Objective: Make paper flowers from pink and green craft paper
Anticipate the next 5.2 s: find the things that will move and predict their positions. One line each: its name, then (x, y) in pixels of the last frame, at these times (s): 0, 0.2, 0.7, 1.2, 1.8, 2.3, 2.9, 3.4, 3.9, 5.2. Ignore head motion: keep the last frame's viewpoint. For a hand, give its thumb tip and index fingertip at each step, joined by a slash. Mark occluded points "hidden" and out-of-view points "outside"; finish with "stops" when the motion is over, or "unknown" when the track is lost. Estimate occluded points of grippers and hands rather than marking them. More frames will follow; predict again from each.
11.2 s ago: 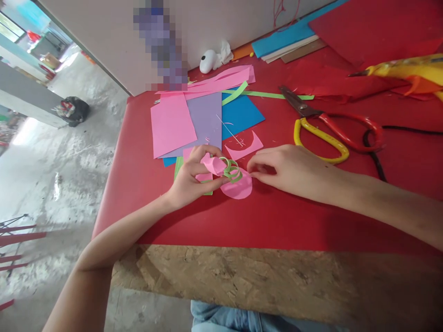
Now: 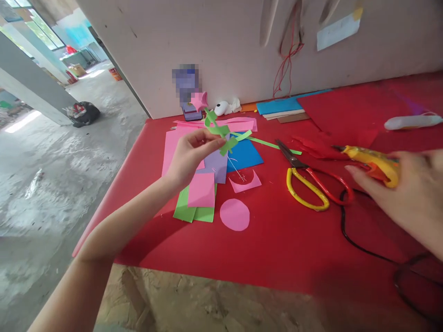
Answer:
pink paper flower with curled green stem: (213, 123) (214, 167) (226, 203) (229, 205) (231, 208) (230, 209) (228, 206) (226, 208) (227, 208) (233, 209)
left hand: (223, 142)/(219, 147) (224, 181)/(218, 183) (230, 210)/(222, 212) (230, 210)/(224, 213) (230, 212)/(224, 215) stops

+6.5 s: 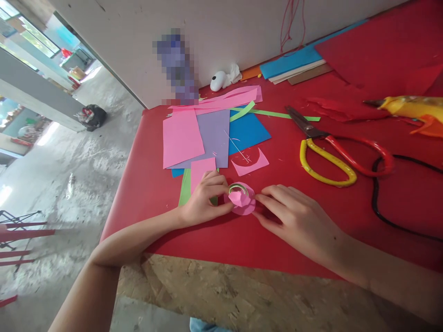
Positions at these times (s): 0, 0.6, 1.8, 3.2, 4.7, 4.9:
pink paper flower with curled green stem: (239, 196) (238, 196) (237, 195) (234, 201) (227, 192) (227, 193)

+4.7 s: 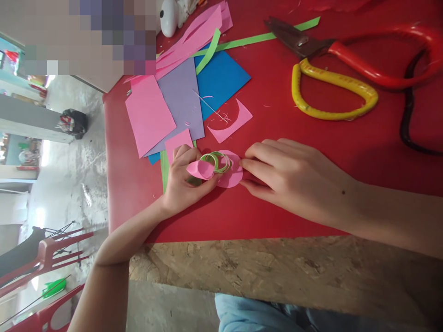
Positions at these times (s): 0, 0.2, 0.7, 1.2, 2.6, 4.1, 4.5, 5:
pink paper flower with curled green stem: (208, 166) (208, 167) (209, 165) (209, 171) (209, 167) (216, 167) (223, 170) (224, 168)
left hand: (217, 170)/(205, 176) (217, 170)/(201, 178) (217, 169)/(201, 176) (216, 171)/(212, 175) (220, 169)/(215, 170) (219, 170)/(219, 168) (220, 170)/(221, 169) (221, 170)/(218, 174)

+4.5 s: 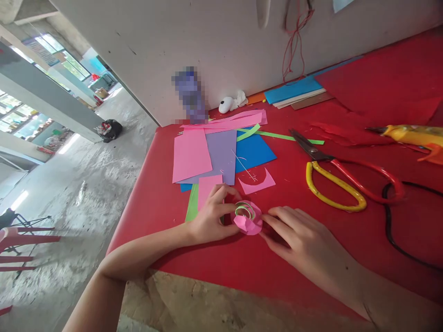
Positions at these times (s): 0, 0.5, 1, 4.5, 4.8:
left hand: (243, 217)/(244, 217) (244, 217)/(241, 219) (243, 218)/(244, 217) (187, 118)/(187, 119) (193, 167)/(202, 171)

